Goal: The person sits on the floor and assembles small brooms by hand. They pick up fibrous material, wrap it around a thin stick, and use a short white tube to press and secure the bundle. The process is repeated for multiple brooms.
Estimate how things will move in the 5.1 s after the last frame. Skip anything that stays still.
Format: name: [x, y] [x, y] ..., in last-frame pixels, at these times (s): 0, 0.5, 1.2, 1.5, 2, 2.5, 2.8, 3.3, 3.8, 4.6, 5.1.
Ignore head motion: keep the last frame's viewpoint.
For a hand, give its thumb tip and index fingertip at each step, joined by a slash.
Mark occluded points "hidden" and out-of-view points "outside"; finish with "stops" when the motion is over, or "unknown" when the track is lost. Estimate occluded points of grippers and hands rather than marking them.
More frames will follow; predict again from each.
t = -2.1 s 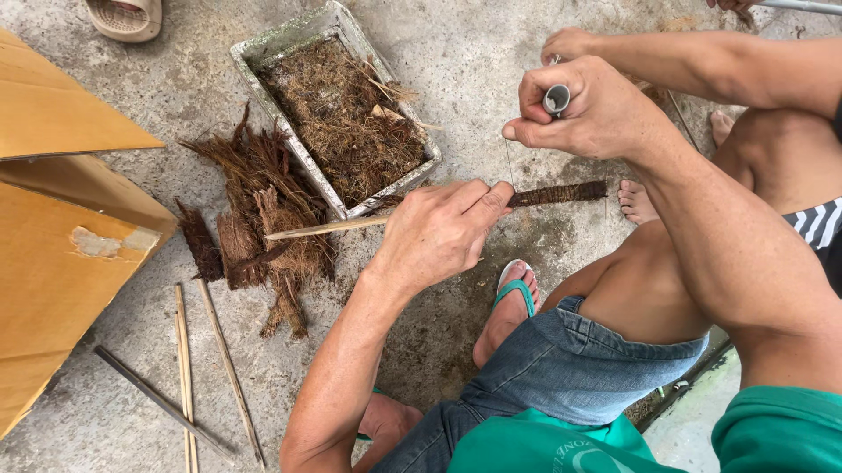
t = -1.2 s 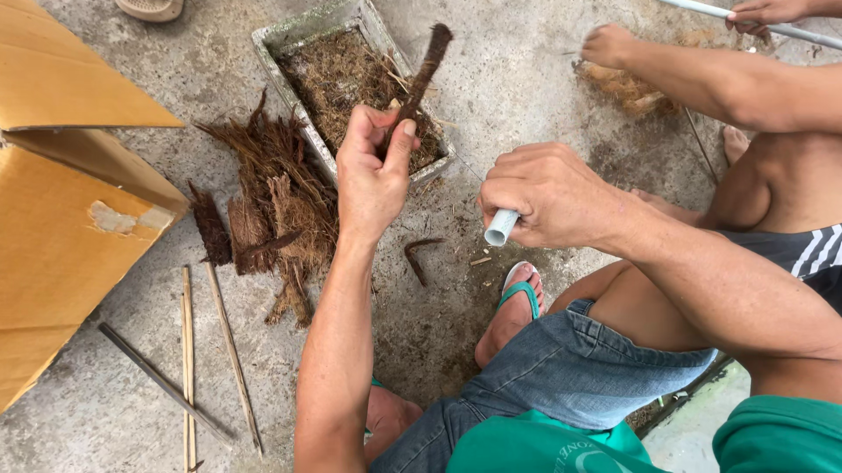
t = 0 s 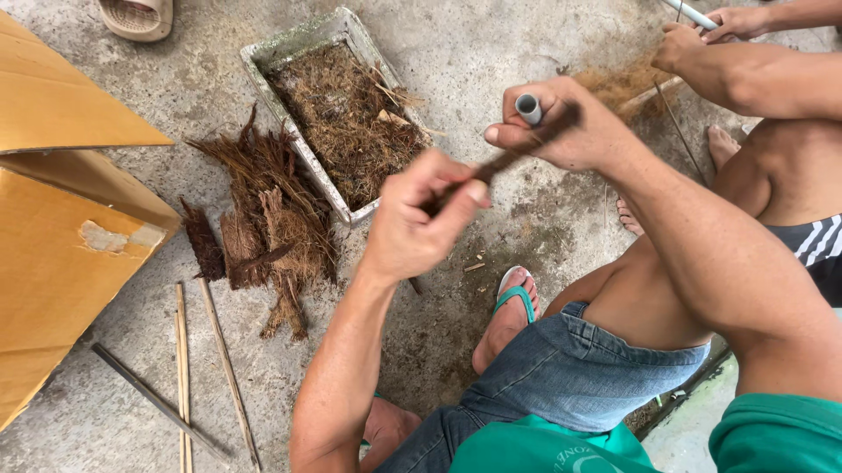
wooden stick wrapped in dark brown fiber: [482, 175] [400, 120] [432, 156] [416, 214] [456, 160] [405, 132] [412, 139] [445, 169] [465, 213] [421, 139] [436, 171]
short white plastic tube: [529, 109] [519, 126] [483, 251] [506, 186] [522, 108] [518, 156] [491, 209] [485, 239] [529, 132] [492, 180] [479, 226]
left hand: [478, 189]/[473, 190] [400, 138]/[384, 138] [441, 159]/[433, 164] [472, 204]/[467, 207] [465, 170]/[449, 167] [412, 139]/[399, 135] [423, 143]/[407, 146] [449, 177]/[445, 180] [493, 225]/[484, 217] [429, 145]/[414, 146] [451, 172]/[446, 175]
right hand: [492, 136]/[528, 142] [480, 142]/[508, 153] [487, 222]/[495, 214] [482, 184]/[503, 171] [481, 140]/[508, 144] [473, 175]/[506, 181] [475, 208]/[495, 199] [486, 218]/[497, 210] [496, 170]/[530, 155] [465, 189]/[485, 186] [485, 205]/[492, 196]

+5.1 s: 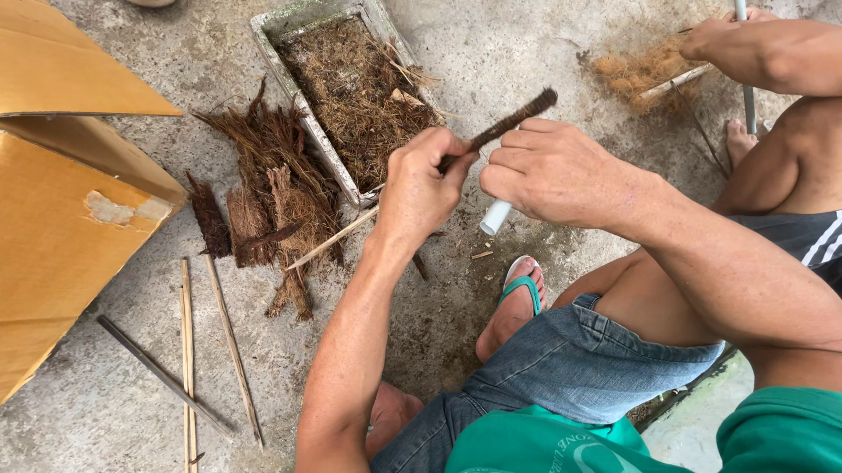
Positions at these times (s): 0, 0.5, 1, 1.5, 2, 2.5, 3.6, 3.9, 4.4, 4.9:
wooden stick wrapped in dark brown fiber: [454, 158] [471, 212] [464, 129] [403, 115] [418, 115] [416, 201] [422, 112] [444, 125] [468, 211] [450, 121]
short white plastic tube: [496, 215] [542, 156] [520, 147] [499, 173] [486, 224] [506, 215] [523, 154] [497, 220] [532, 168] [518, 125]
left hand: [469, 160]/[464, 162] [499, 230]/[491, 222] [468, 140]/[457, 136] [410, 126]/[396, 122] [421, 124]/[412, 122] [461, 189]/[467, 190] [425, 119]/[412, 118] [444, 133]/[437, 134] [493, 221]/[486, 220] [452, 129]/[438, 129]
right hand: [504, 194]/[513, 186] [512, 197]/[538, 181] [476, 164]/[499, 174] [469, 184]/[505, 190] [493, 220]/[500, 207] [490, 188]/[514, 186] [485, 169]/[512, 174] [494, 212]/[505, 201] [508, 196]/[529, 176] [478, 145]/[507, 157]

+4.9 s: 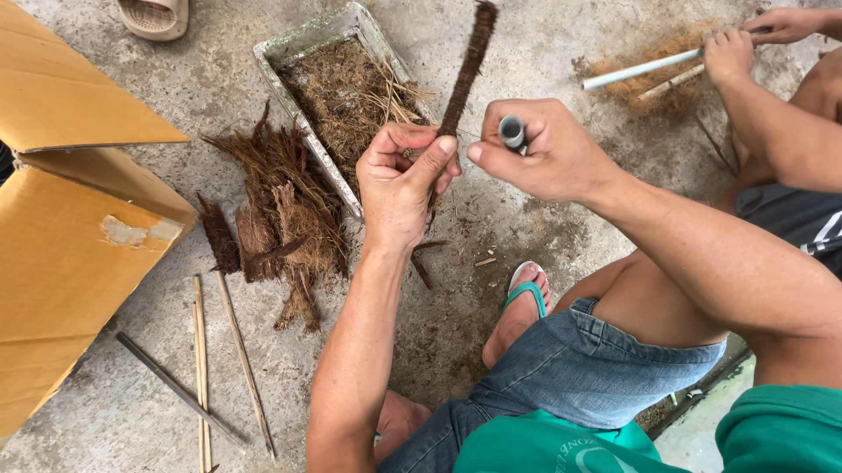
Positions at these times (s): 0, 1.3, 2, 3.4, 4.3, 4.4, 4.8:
wooden stick wrapped in dark brown fiber: [446, 131] [514, 92] [499, 77] [488, 104] [499, 102] stops
short white plastic tube: [512, 131] [571, 84] [573, 76] [537, 125] [550, 120] stops
left hand: [448, 139]/[435, 140] [481, 106]/[502, 107] [472, 98]/[489, 126] [285, 264]/[306, 239] [259, 249]/[247, 248] [255, 247]/[244, 236] [269, 241]/[253, 247]
right hand: [474, 153]/[504, 163] [517, 94]/[512, 95] [511, 83]/[495, 73] [476, 122]/[470, 109] [491, 122]/[485, 109] stops

